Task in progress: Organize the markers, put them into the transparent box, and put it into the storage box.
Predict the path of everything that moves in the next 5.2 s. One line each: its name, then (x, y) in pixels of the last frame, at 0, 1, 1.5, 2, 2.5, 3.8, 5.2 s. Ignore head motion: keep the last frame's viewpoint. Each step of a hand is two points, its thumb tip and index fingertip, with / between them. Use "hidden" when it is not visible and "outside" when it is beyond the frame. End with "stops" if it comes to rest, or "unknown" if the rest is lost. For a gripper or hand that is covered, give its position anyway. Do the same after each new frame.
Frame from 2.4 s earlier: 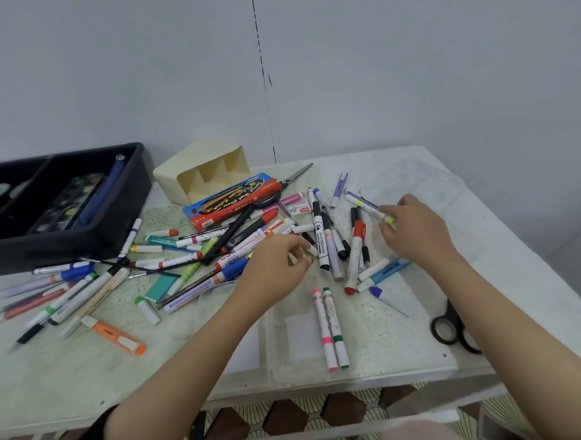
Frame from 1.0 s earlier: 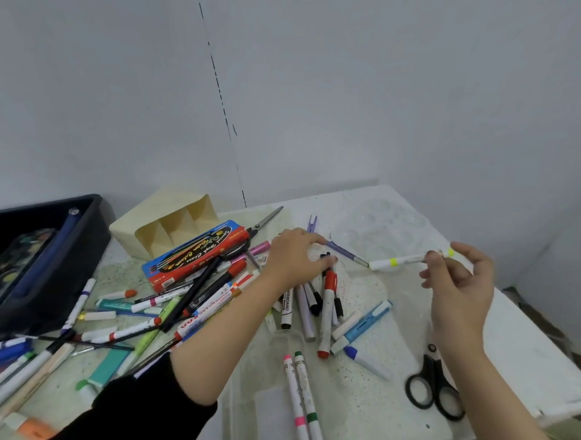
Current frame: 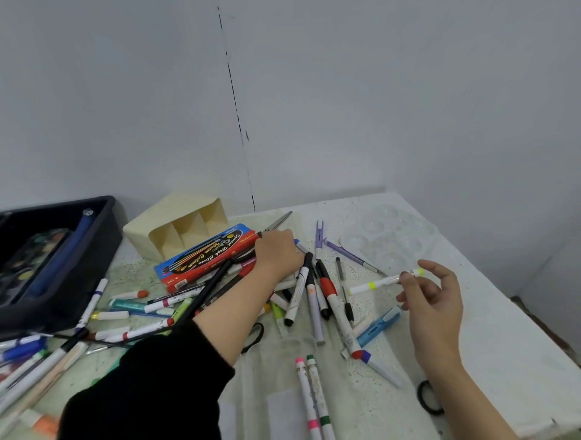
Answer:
white marker with neon yellow band: (386, 281) (302, 413) (296, 427) (297, 426) (298, 424) (298, 426) (292, 430)
white marker with brown band: hidden (281, 375) (277, 401) (277, 398) (278, 402) (287, 424) (285, 423)
left hand: (297, 248)/(289, 245) (280, 363)/(284, 328) (280, 389)/(274, 354) (279, 385)/(273, 352) (277, 392)/(272, 355) outside/(296, 373) (260, 392)/(269, 362)
right hand: (405, 272)/(417, 261) (292, 373)/(293, 353) (282, 426)/(275, 354) (284, 424)/(275, 352) (286, 427)/(277, 356) outside/(278, 361) (269, 355)/(283, 357)

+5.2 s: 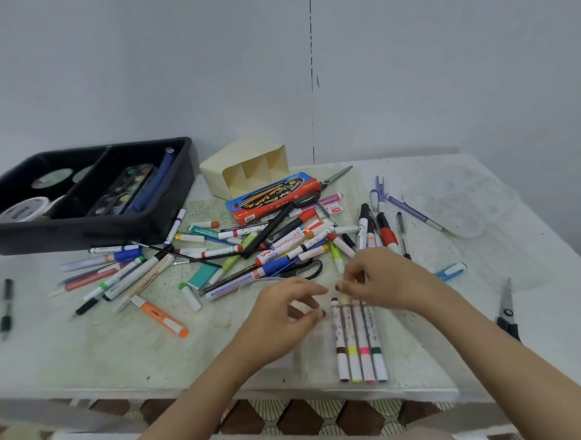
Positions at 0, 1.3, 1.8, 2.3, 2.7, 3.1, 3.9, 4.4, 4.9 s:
white marker with black band: (343, 230) (345, 230) (346, 259) (331, 337) (329, 340) stops
white marker with light blue band: hidden hidden (282, 217) (300, 296) (313, 333) (317, 340) stops
left hand: (322, 310)/(331, 287) (279, 235)/(309, 218) (286, 209)/(296, 188) (304, 287)/(301, 258) (323, 318)/(317, 287) (330, 321)/(323, 282) (327, 337)/(324, 290) (329, 336)/(327, 288) (328, 349)/(325, 288)
right hand: (331, 283)/(342, 288) (352, 224)/(350, 221) (355, 239)/(360, 223) (320, 308)/(326, 292) (315, 333)/(313, 283) (317, 356)/(311, 287) (321, 362)/(315, 294) (320, 355)/(316, 290) (330, 369)/(315, 289)

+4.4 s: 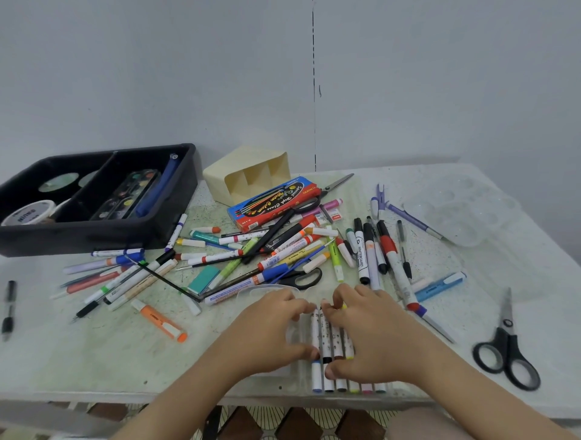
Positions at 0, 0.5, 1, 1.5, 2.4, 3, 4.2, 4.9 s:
white marker with maroon band: hidden hidden hidden hidden (238, 236) (246, 235) (257, 306) (269, 332)
white marker with orange band: hidden hidden hidden (289, 243) (289, 243) hidden (287, 326) (289, 346)
left hand: (326, 344)/(326, 295) (326, 357)/(324, 295) (325, 356)/(319, 286) (323, 357)/(317, 286) (275, 280)/(270, 253) (227, 237)/(236, 227) (260, 320)/(270, 257) (275, 345)/(272, 284)
right hand: (317, 363)/(315, 297) (327, 377)/(313, 296) (337, 383)/(321, 292) (342, 388)/(328, 290) (309, 224)/(297, 218) (292, 229)/(291, 230) (276, 330)/(270, 277) (273, 361)/(278, 295)

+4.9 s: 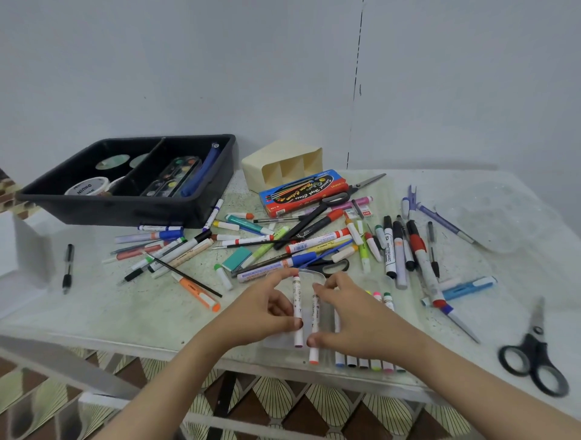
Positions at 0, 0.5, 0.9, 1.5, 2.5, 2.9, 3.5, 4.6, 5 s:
white marker with maroon band: (298, 310) (303, 325) stops
white marker with red band: (247, 240) (247, 240) (247, 240) (247, 240) (247, 240) (247, 240) (250, 229) (297, 309) (294, 326)
white marker with light green band: (159, 254) (159, 254) (159, 254) (159, 254) (159, 254) (159, 254) hidden (204, 212) (279, 294)
left hand: (302, 323)/(303, 267) (310, 337)/(313, 277) (308, 344)/(313, 281) (308, 339)/(315, 277) (308, 345)/(314, 280) (239, 282)/(247, 270) (159, 246)/(165, 239) (205, 204)/(201, 180) (281, 282)/(284, 252)
right hand: (300, 335)/(307, 278) (301, 336)/(308, 286) (305, 345)/(307, 275) (304, 346)/(305, 274) (306, 356)/(304, 284) (279, 254)/(290, 257) (259, 218)/(258, 216) (295, 273)/(299, 269) (286, 300)/(295, 284)

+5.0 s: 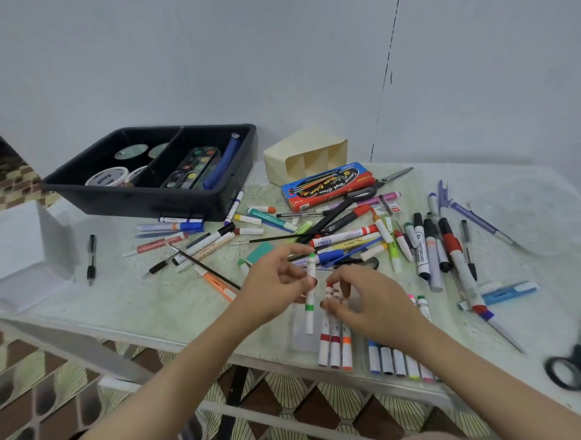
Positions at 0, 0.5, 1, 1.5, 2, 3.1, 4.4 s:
white marker with red band: (325, 328) (323, 329) (325, 329) (325, 330) (325, 330) (325, 329) (314, 325)
white marker with light green band: (310, 295) (299, 304) (301, 305) (312, 310) (315, 327) (315, 328) (308, 329)
left hand: (312, 282)/(316, 251) (302, 292)/(305, 265) (303, 292)/(302, 266) (313, 295)/(312, 269) (322, 307)/(320, 271) (319, 327)/(324, 298) (157, 221)/(150, 218)
right hand: (318, 302)/(326, 284) (311, 341)/(316, 286) (314, 342)/(319, 290) (314, 342)/(320, 293) (314, 343)/(319, 292) (314, 346)/(314, 290) (231, 209)/(243, 194)

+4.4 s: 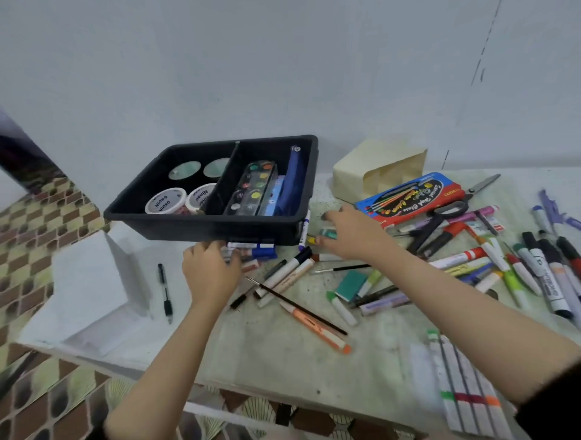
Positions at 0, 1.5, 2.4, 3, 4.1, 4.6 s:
transparent marker box: (445, 381) (445, 381) (445, 381) (445, 381) (445, 381) (491, 394)
white marker with dark blue band: (250, 245) (331, 291) (425, 384) (425, 383) (422, 382) (421, 387)
white marker with purple band: (304, 230) (421, 272) (438, 381) (434, 382) (433, 382) (435, 388)
left hand: (233, 251)/(223, 246) (316, 268)/(311, 240) (429, 342)/(425, 321) (440, 401)/(420, 310) (442, 402)/(427, 319) (430, 438)/(414, 320)
right hand: (314, 236)/(322, 217) (423, 276)/(401, 277) (433, 373)/(420, 318) (424, 386)/(411, 312) (427, 405)/(411, 318) (504, 382)/(522, 331)

